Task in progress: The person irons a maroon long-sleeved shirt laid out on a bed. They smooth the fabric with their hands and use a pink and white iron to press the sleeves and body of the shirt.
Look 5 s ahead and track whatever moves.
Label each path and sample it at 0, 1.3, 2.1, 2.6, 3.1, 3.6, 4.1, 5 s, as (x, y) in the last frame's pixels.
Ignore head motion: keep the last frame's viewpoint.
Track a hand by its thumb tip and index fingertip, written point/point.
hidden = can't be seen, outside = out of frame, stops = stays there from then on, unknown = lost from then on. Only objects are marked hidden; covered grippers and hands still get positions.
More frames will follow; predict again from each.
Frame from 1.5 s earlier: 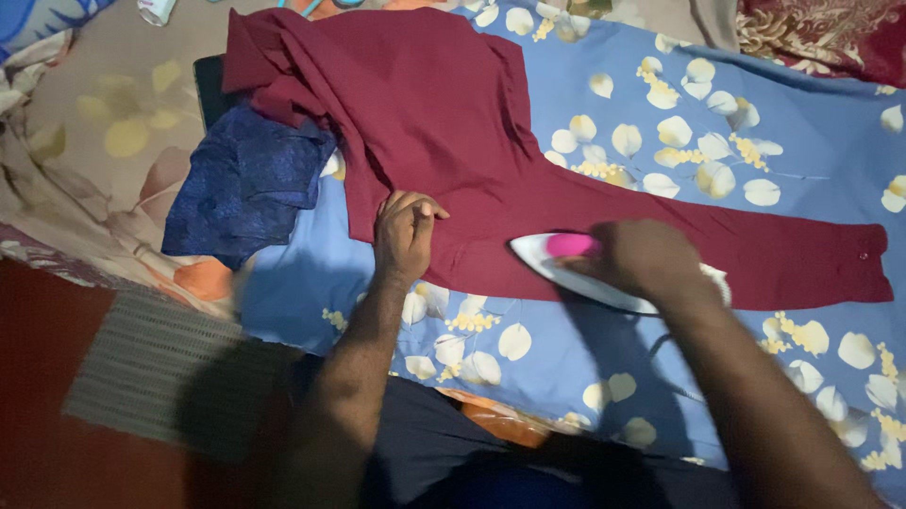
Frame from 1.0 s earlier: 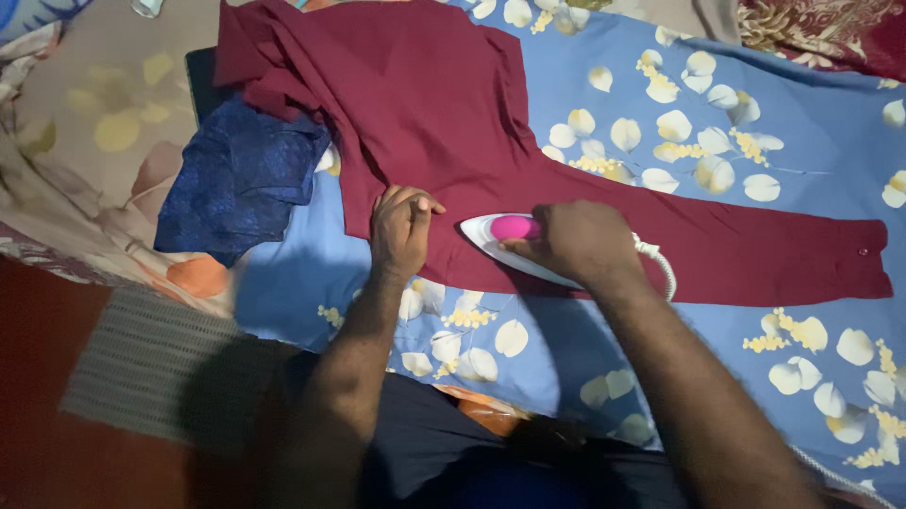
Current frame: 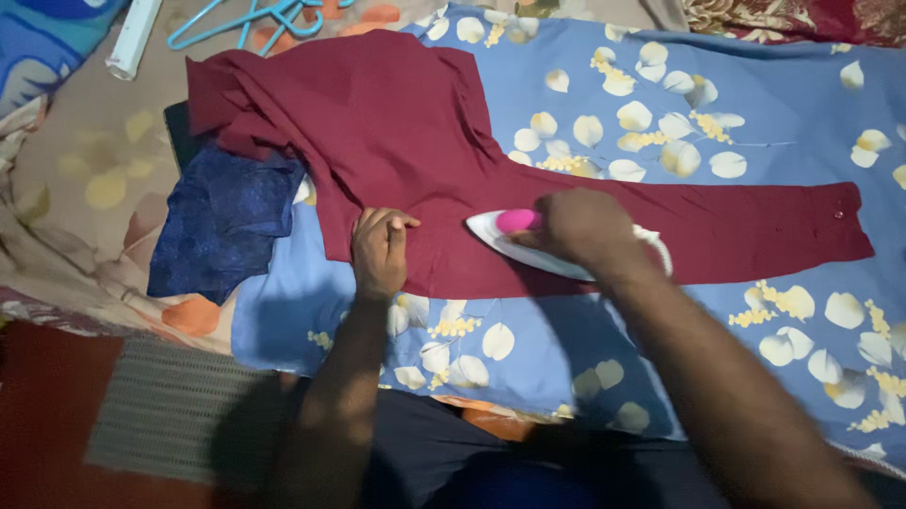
pink and white iron: (545, 243) (574, 233) (589, 232) (593, 232) (600, 241) (553, 205) (559, 235) (538, 250)
left hand: (399, 216)/(413, 226) (501, 219)/(494, 183) (503, 232)/(486, 188) (506, 233)/(489, 191) (500, 229)/(486, 192) (496, 225)/(486, 194) (490, 223)/(484, 195) (469, 218)/(477, 198)
right hand: (509, 241)/(541, 218) (536, 219)/(580, 218) (554, 207)/(598, 211) (558, 198)/(598, 208) (584, 217)/(582, 207) (534, 165)/(557, 184) (541, 187)/(556, 227) (543, 202)/(534, 220)

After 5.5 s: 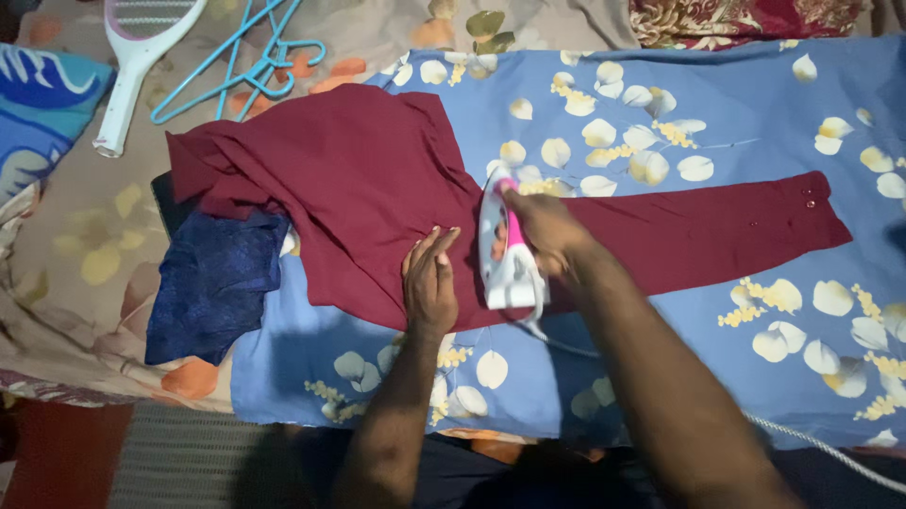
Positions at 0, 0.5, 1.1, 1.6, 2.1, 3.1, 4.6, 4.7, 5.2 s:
pink and white iron: (510, 243) (508, 264) (492, 287) (491, 245) (456, 295) (456, 310) (489, 243) (497, 222) (527, 300)
left hand: (442, 254)/(457, 230) (413, 256)/(443, 229) (355, 257)/(411, 222) (368, 262)/(388, 255) (348, 267)/(382, 257) (345, 268)/(378, 258) (358, 265)/(384, 261) (358, 264)/(384, 260) (422, 253)/(418, 247)
right hand: (505, 186)/(498, 211) (509, 206)/(495, 224) (492, 242)/(485, 254) (490, 197)/(487, 213) (449, 262)/(444, 275) (448, 280)/(447, 292) (483, 196)/(480, 215) (493, 178)/(489, 193) (515, 272)/(521, 290)

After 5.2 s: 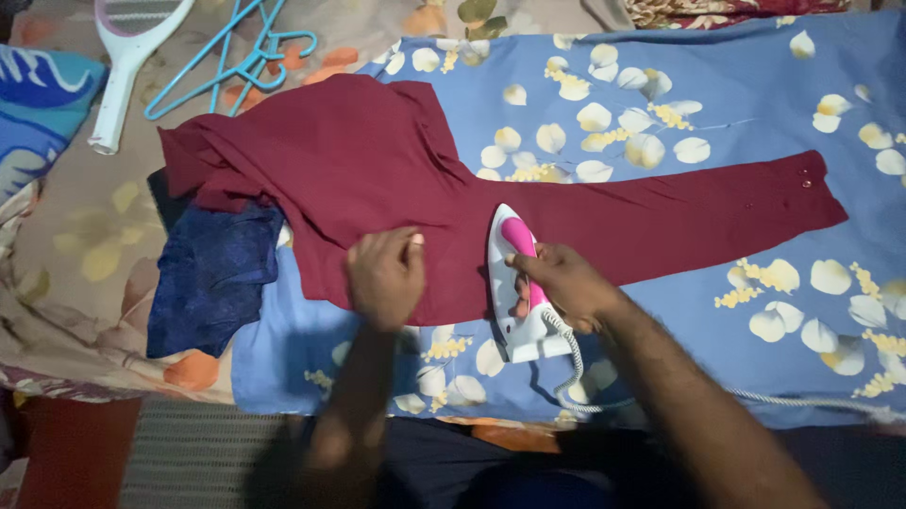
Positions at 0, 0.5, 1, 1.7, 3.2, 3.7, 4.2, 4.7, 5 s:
pink and white iron: (524, 286) (523, 231) (573, 264) (610, 269) (643, 230) (680, 264) (658, 231) (685, 236) (688, 218)
left hand: (417, 240)/(413, 235) (480, 240)/(469, 205) (482, 242)/(468, 204) (521, 236)/(504, 196) (538, 238)/(506, 192) stops
right hand: (511, 258)/(517, 275) (512, 197)/(511, 214) (560, 238)/(567, 257) (594, 244)/(597, 261) (630, 199)/(626, 215) (670, 242)/(666, 256) (657, 207)/(645, 219) (681, 209)/(672, 225) (681, 187)/(674, 206)

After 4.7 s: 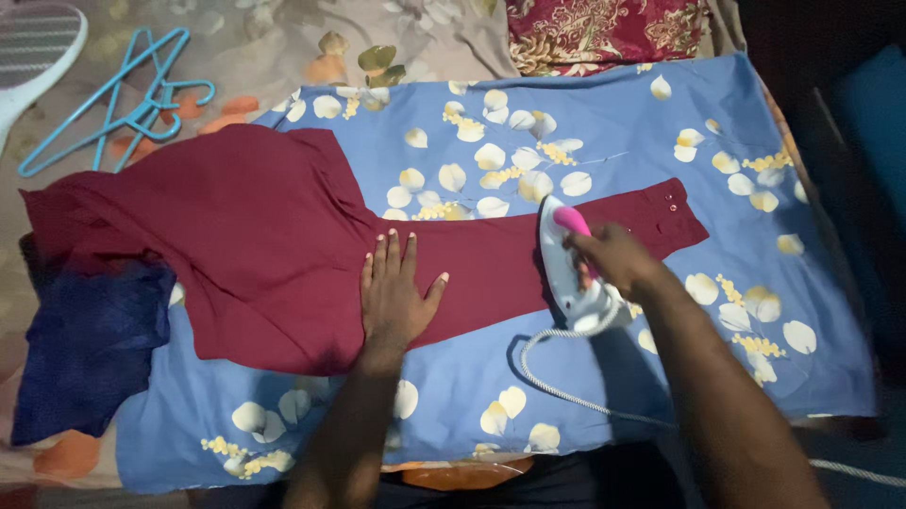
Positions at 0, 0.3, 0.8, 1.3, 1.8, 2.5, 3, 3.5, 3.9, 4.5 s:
pink and white iron: (578, 264) (578, 248) (622, 293) (612, 263) (614, 267) (636, 296) (611, 263) (662, 323) (669, 295) (700, 294)
left hand: (445, 276)/(408, 233) (444, 274)/(409, 232) (427, 256)/(390, 223) stops
right hand: (571, 240)/(567, 254) (568, 220)/(566, 237) (620, 272)/(608, 278) (620, 230)/(608, 248) (619, 236)/(607, 259) (646, 262)/(629, 279) (613, 225)/(603, 248) (673, 291)/(657, 308) (675, 261)/(664, 280) (715, 254)/(702, 276)

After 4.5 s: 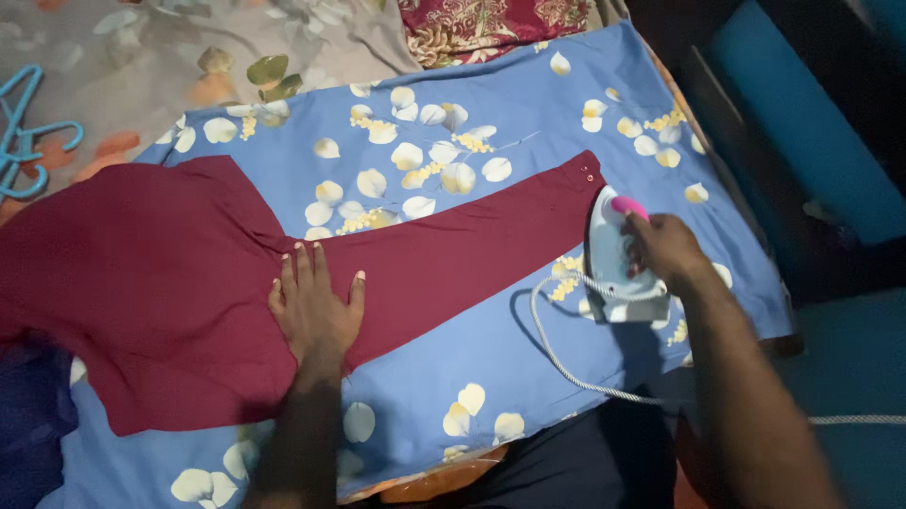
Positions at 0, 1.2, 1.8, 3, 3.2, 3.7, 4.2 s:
pink and white iron: (624, 256) (609, 229) (613, 225) (549, 256) (538, 261) (538, 238) (519, 253)
right hand: (630, 216)/(623, 238) (602, 196)/(602, 216) (605, 191)/(602, 212) (532, 231)/(549, 253) (519, 238)/(541, 256) (525, 222)/(529, 233) (505, 243)/(511, 243)

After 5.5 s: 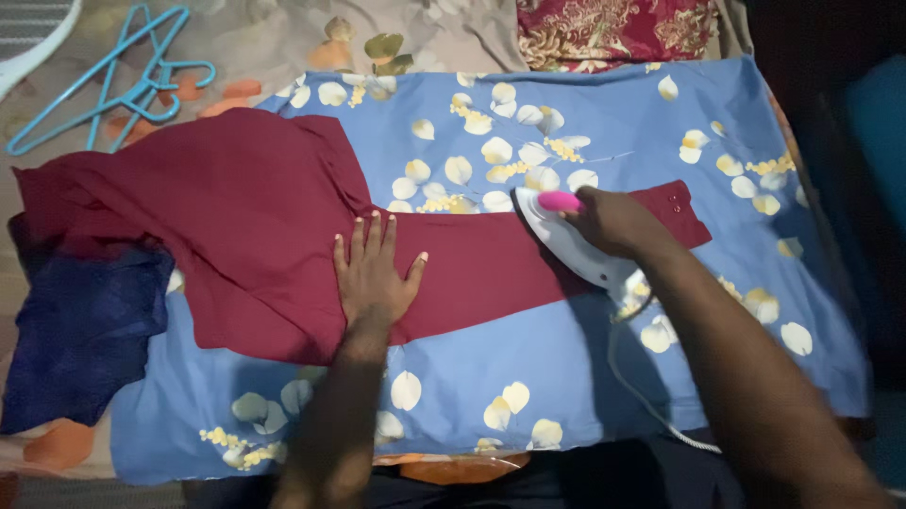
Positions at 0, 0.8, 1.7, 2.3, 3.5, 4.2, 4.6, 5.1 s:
pink and white iron: (578, 239) (529, 235) (507, 225) (509, 224) (472, 218) (562, 219) (519, 214) (597, 208)
left hand: (422, 257)/(387, 216) (415, 253)/(387, 217) (404, 253)/(374, 213) (407, 245)/(372, 217) (404, 247)/(377, 216) (409, 246)/(386, 216) stops
right hand: (563, 217)/(578, 208) (512, 225)/(524, 205) (493, 228)/(498, 200) (496, 222)/(504, 197) (456, 218)/(463, 197) (555, 218)/(555, 196) (508, 217)/(512, 193) (600, 207)/(593, 185)

